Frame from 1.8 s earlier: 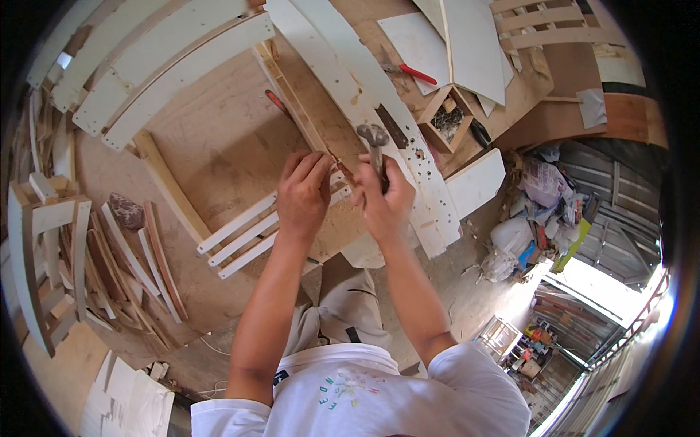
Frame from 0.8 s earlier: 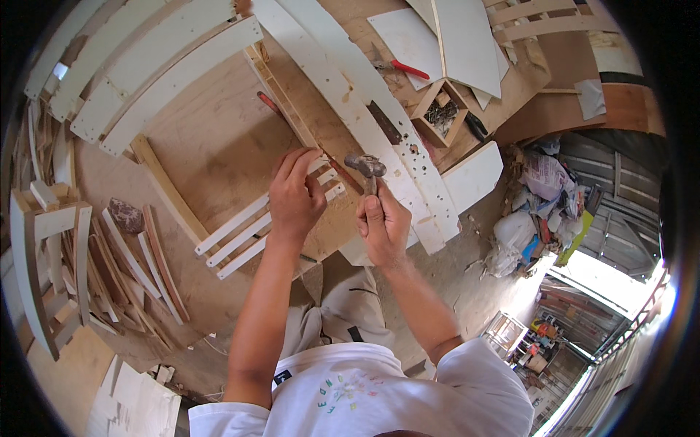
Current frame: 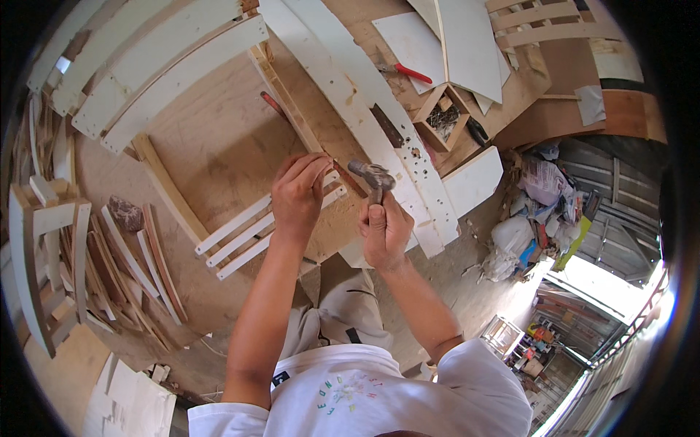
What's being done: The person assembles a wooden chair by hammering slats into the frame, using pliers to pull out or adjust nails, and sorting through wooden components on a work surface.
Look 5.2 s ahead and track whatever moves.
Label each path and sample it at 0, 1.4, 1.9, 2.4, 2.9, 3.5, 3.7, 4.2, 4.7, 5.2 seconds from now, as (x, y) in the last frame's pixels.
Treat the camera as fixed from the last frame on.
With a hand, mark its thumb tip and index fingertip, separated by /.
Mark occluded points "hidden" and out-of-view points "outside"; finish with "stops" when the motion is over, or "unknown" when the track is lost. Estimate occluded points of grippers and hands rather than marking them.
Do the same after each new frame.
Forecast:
hammer with wooden handle: (376, 190) (349, 184) (354, 182) (369, 179) (365, 175) (358, 166) (363, 173) (341, 152) (387, 158) (374, 191)
left hand: (324, 168)/(326, 160) (306, 179)/(320, 154) (304, 182)/(319, 156) (312, 174)/(322, 157) (318, 174)/(327, 165) (313, 170)/(319, 156) (314, 171)/(322, 156) (312, 171)/(319, 158) (315, 176)/(320, 154) (289, 201)/(269, 190)
right hand: (363, 203)/(362, 186) (358, 203)/(362, 187) (355, 196)/(361, 180) (370, 193)/(365, 179) (363, 187)/(354, 182) (345, 178)/(350, 176) (341, 184)/(354, 174) (334, 161)/(345, 157) (374, 165)/(372, 163) (362, 203)/(362, 195)

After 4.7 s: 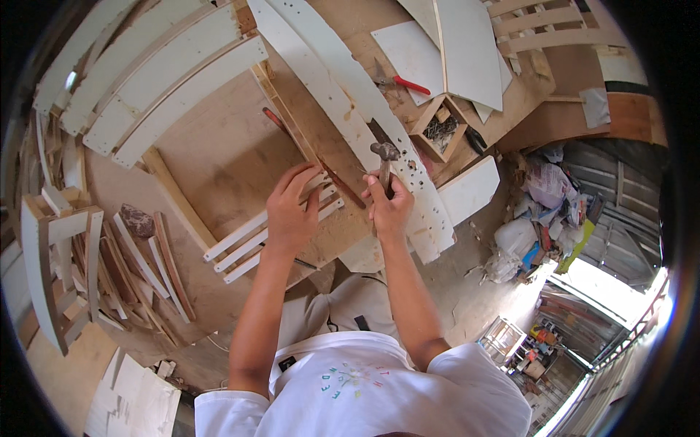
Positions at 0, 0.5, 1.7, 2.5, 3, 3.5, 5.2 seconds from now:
hammer with wooden handle: (385, 170) (372, 200) (305, 210) (303, 215) stops
narrow white wooden slat: (261, 219) (266, 210) (268, 212) (236, 170) (241, 176) (221, 185) (183, 258)
left hand: (316, 189)/(320, 169) (292, 210)/(274, 199) (276, 224)/(249, 219) (250, 175)/(236, 192) (252, 169)/(235, 176) (229, 190)/(228, 183) (188, 257)/(204, 247)
right hand: (373, 177)/(370, 175) (360, 214)/(361, 205) (293, 217)/(301, 213) (289, 222)/(301, 221) (289, 224)/(304, 226) (293, 222)/(306, 224) (297, 223)/(303, 219)

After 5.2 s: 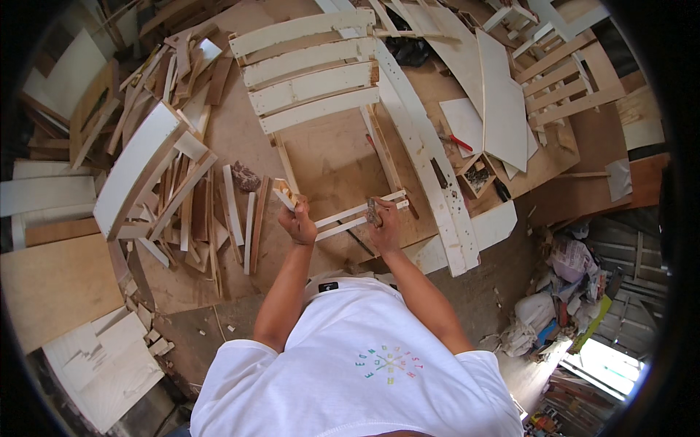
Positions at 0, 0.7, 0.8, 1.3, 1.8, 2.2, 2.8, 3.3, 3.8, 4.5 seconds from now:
hammer with wooden handle: (374, 213) (368, 216) (368, 215) (351, 190) (356, 198) stops
narrow white wooden slat: (290, 203) (339, 172) (342, 154) (237, 206) (262, 295) (280, 337) (249, 304) (228, 280) (227, 280) (273, 256)
left hand: (298, 202)/(305, 205) (347, 160)/(337, 178) (348, 151)/(333, 167) (205, 197)/(242, 202) (226, 301)/(267, 294) (245, 344)/(280, 333) (218, 300)/(242, 294) (209, 265)/(225, 265) (215, 259)/(225, 267) (263, 258)/(269, 253)
right hand: (369, 218)/(376, 215) (368, 220)/(371, 217) (367, 222)/(370, 218) (349, 200)/(356, 187) (350, 300)/(345, 292) (362, 321)/(357, 320) (319, 306)/(313, 303) (278, 300)/(269, 298) (265, 302)/(252, 298) (324, 276)/(325, 262)

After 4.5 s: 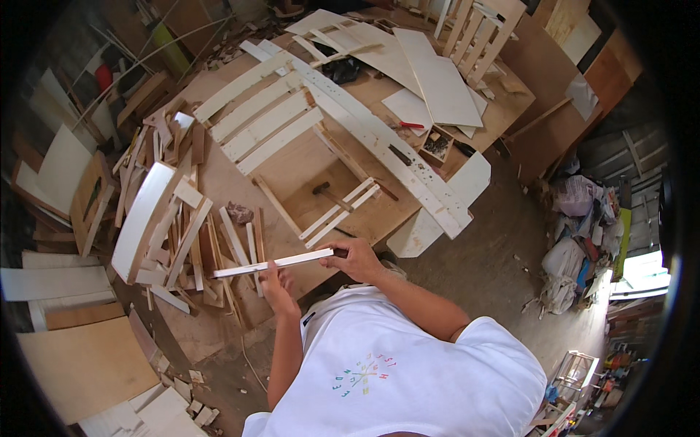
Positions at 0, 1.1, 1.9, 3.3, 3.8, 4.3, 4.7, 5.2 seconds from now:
narrow white wooden slat: (273, 263) (410, 183) (383, 216) (260, 338) (270, 356) (273, 347) (271, 360) (261, 363)
black-handled pliers: (465, 149) (447, 147) (435, 194) (305, 366) (310, 381) (315, 377) (307, 387) (300, 390)
left hand: (266, 268)/(271, 266) (416, 186)/(410, 185) (392, 227)/(366, 194) (269, 343)/(252, 325) (257, 363)/(278, 347) (264, 356)/(281, 339) (259, 370)/(282, 354) (253, 368)/(271, 355)
right hand: (321, 265)/(320, 255) (452, 150)/(454, 143) (438, 194)/(431, 190) (296, 349)/(300, 364) (304, 366)/(313, 383) (310, 365)/(308, 380) (300, 381)/(310, 392) (291, 387)/(305, 391)

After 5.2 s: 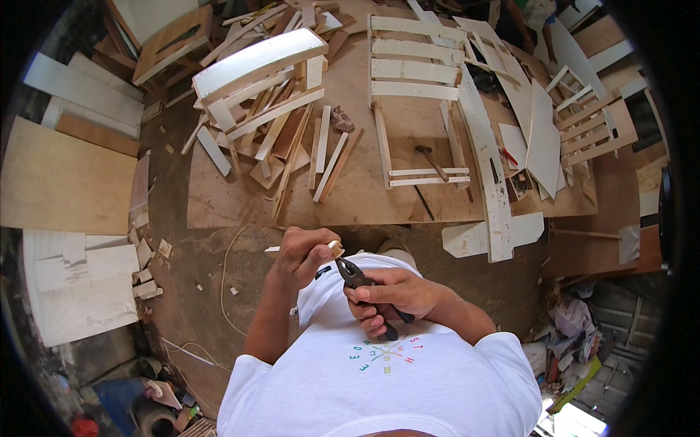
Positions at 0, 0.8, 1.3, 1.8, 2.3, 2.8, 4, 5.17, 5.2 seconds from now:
narrow white wooden slat: (328, 248) (330, 230) (344, 236) (345, 238) (348, 248) (368, 250) (431, 257) (456, 242) (455, 242)
black-handled pliers: (367, 294) (362, 264) (369, 274) (372, 269) (375, 270) (390, 273) (456, 288) (466, 248) (466, 247)
left hand: (328, 245)/(334, 248) (326, 232)/(345, 225) (348, 243)/(358, 218) (352, 248)/(359, 216) (359, 255)/(365, 224) (375, 259)/(380, 237) (437, 263)/(437, 241) (462, 249)/(459, 219) (461, 248)/(459, 219)
right hand: (357, 286)/(361, 301) (355, 273)/(350, 272) (361, 287)/(357, 281) (363, 283)/(366, 278) (367, 286)/(374, 278) (386, 287)/(390, 280) (455, 304)/(437, 293) (467, 252)/(467, 242) (468, 251)/(468, 241)

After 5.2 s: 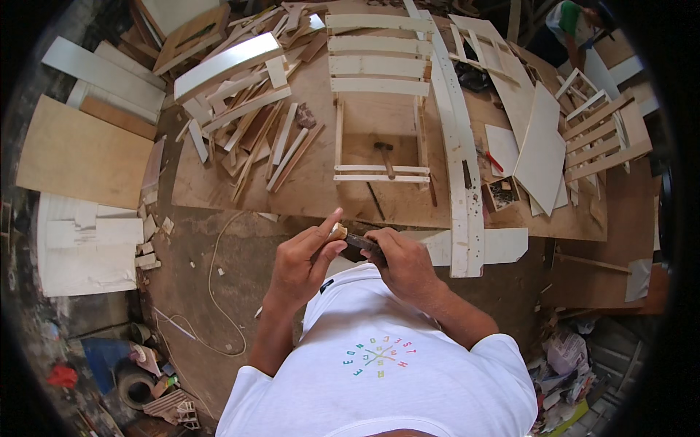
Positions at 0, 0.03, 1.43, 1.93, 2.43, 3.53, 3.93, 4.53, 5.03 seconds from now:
narrow white wooden slat: (334, 234) (334, 233) (265, 235) (214, 209) (229, 180) (232, 198) (225, 214) (234, 237) (251, 240)
black-handled pliers: (366, 246) (367, 245) (341, 231) (305, 218) (270, 226) (248, 244) (237, 256) (246, 276) (257, 283)
left hand: (342, 242)/(340, 209) (343, 242)/(341, 209) (314, 214)/(315, 198) (270, 197)/(274, 179) (245, 181)/(252, 159) (225, 223)/(252, 191) (211, 216)/(245, 213) (215, 235)/(254, 243) (231, 231)/(272, 239)
right hand: (367, 251)/(369, 240) (368, 250)/(371, 239) (337, 249)/(343, 240) (298, 237)/(306, 237) (258, 230)/(255, 226) (249, 245)/(243, 256) (243, 250)/(238, 273) (252, 273)/(251, 296) (265, 287)/(252, 301)

